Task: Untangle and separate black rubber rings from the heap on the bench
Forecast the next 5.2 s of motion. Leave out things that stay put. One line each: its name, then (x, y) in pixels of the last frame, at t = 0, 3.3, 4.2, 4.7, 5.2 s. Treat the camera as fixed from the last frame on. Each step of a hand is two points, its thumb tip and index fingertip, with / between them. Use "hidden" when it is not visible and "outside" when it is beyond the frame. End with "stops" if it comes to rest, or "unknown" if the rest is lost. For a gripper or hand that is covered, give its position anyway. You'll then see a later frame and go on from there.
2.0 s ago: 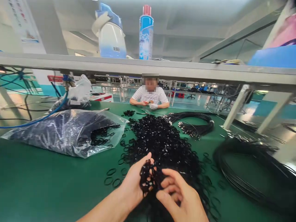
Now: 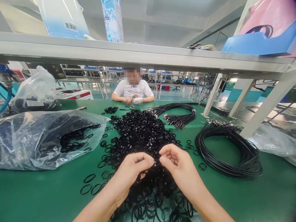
handful of black rubber rings: (149, 168) (141, 169) (149, 170) (142, 166) (148, 167)
left hand: (156, 161)/(154, 167) (144, 168)/(149, 171) (158, 170)/(157, 171) (155, 159)/(149, 172) (155, 159)/(160, 164)
right hand: (163, 159)/(160, 156) (160, 164)/(158, 162) (160, 165)/(153, 166) (169, 156)/(160, 159) (153, 172)/(148, 165)

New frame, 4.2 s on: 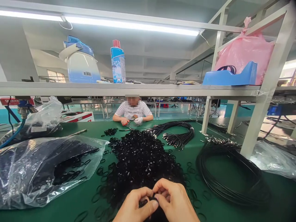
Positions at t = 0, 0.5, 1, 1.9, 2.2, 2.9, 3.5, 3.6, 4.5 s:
handful of black rubber rings: (149, 201) (142, 196) (148, 197) (148, 191) (149, 196) (145, 197) (144, 196) (142, 196) (144, 213)
left hand: (158, 200)/(157, 201) (155, 187)/(149, 204) (155, 186)/(160, 192) (149, 183)/(153, 187) (155, 190)/(157, 196) (156, 197)/(155, 201) (152, 195)/(153, 200) (151, 192)/(151, 199) (153, 198)/(161, 199)
right hand: (161, 194)/(153, 196) (170, 182)/(160, 187) (154, 203)/(148, 195) (159, 185)/(158, 183) (154, 193)/(155, 190) (158, 189)/(154, 187) (160, 190)/(150, 191) (161, 184)/(155, 182) (153, 198)/(147, 199)

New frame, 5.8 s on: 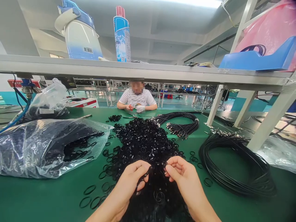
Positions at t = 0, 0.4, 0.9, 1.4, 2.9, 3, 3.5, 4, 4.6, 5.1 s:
handful of black rubber rings: (144, 177) (147, 179) (150, 180) (143, 178) (146, 182) (150, 180) (151, 184) (145, 178) (153, 188) (148, 180)
left hand: (149, 165)/(150, 174) (159, 172)/(159, 179) (161, 177)/(162, 183) (156, 174)/(153, 185) (157, 179)/(158, 186) (157, 177)/(158, 180) (158, 170)/(157, 166) (158, 169)/(154, 182) (161, 170)/(164, 178) (159, 169)/(156, 184)
right hand: (165, 166)/(166, 167) (161, 173)/(159, 169) (161, 172)/(157, 170) (165, 172)/(159, 172) (166, 174)/(157, 173) (165, 174)/(157, 175) (153, 177)/(151, 181) (160, 175)/(155, 174) (152, 186)/(148, 189) (158, 176)/(154, 173)

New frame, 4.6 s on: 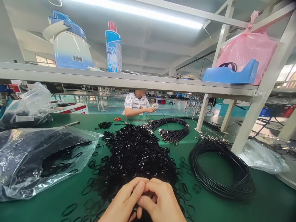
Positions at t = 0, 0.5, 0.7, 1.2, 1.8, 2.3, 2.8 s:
handful of black rubber rings: (141, 200) (136, 192) (136, 190) (126, 186) (129, 185) (133, 192) (133, 190)
left hand: (149, 181)/(153, 188) (147, 180)/(145, 196) (147, 179)/(143, 197) (138, 168)/(137, 185) (144, 178)/(139, 190) (148, 183)/(143, 196) (150, 186)/(142, 196)
right hand: (140, 198)/(136, 203) (147, 187)/(142, 184) (146, 185)/(144, 181) (153, 181)/(145, 180) (150, 187)/(144, 182) (148, 186)/(144, 183) (150, 185)/(143, 185)

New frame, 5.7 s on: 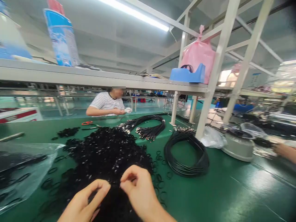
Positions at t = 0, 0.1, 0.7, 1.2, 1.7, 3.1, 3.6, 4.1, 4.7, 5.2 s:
handful of black rubber rings: (96, 196) (93, 195) (92, 208) (101, 203) (95, 200) (111, 190) (98, 197) (101, 191) outside (97, 193)
left hand: (114, 183)/(110, 193) (112, 181)/(109, 193) (102, 177)/(113, 187) (115, 187)/(112, 205) (113, 184)/(113, 196) (118, 189)/(116, 189) (114, 186)/(111, 199) (111, 186)/(114, 181) outside (108, 185)/(106, 197)
right hand: (126, 184)/(122, 182) (130, 179)/(126, 178) (120, 187)/(115, 188) (116, 197)/(110, 201) (123, 192)/(119, 189) (120, 188)/(113, 191) (121, 185)/(116, 189) (126, 185)/(121, 188) (137, 177)/(129, 171) (136, 177)/(128, 171)

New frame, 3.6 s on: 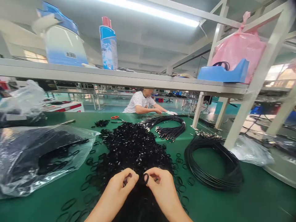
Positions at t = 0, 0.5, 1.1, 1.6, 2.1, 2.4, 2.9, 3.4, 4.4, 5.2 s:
handful of black rubber rings: (127, 180) (129, 176) (138, 211) (127, 176) (127, 183) (127, 177) (128, 183) (124, 206) (131, 212) (132, 198)
left hand: (140, 174)/(137, 184) (138, 174)/(139, 170) (144, 220)/(145, 214) (136, 172)/(134, 181) (136, 169)/(134, 181) (138, 171)/(137, 176) (137, 168)/(139, 173) (137, 173)/(138, 186) (136, 171)/(139, 192) (139, 169)/(143, 187)
right hand: (145, 175)/(141, 177) (149, 176)/(145, 177) (158, 171)/(151, 164) (156, 171)/(150, 164) (155, 169)/(151, 165) (150, 170)/(146, 169) (161, 174)/(147, 167) (122, 206)/(118, 199) (138, 187)/(131, 183) (146, 178)/(138, 176)

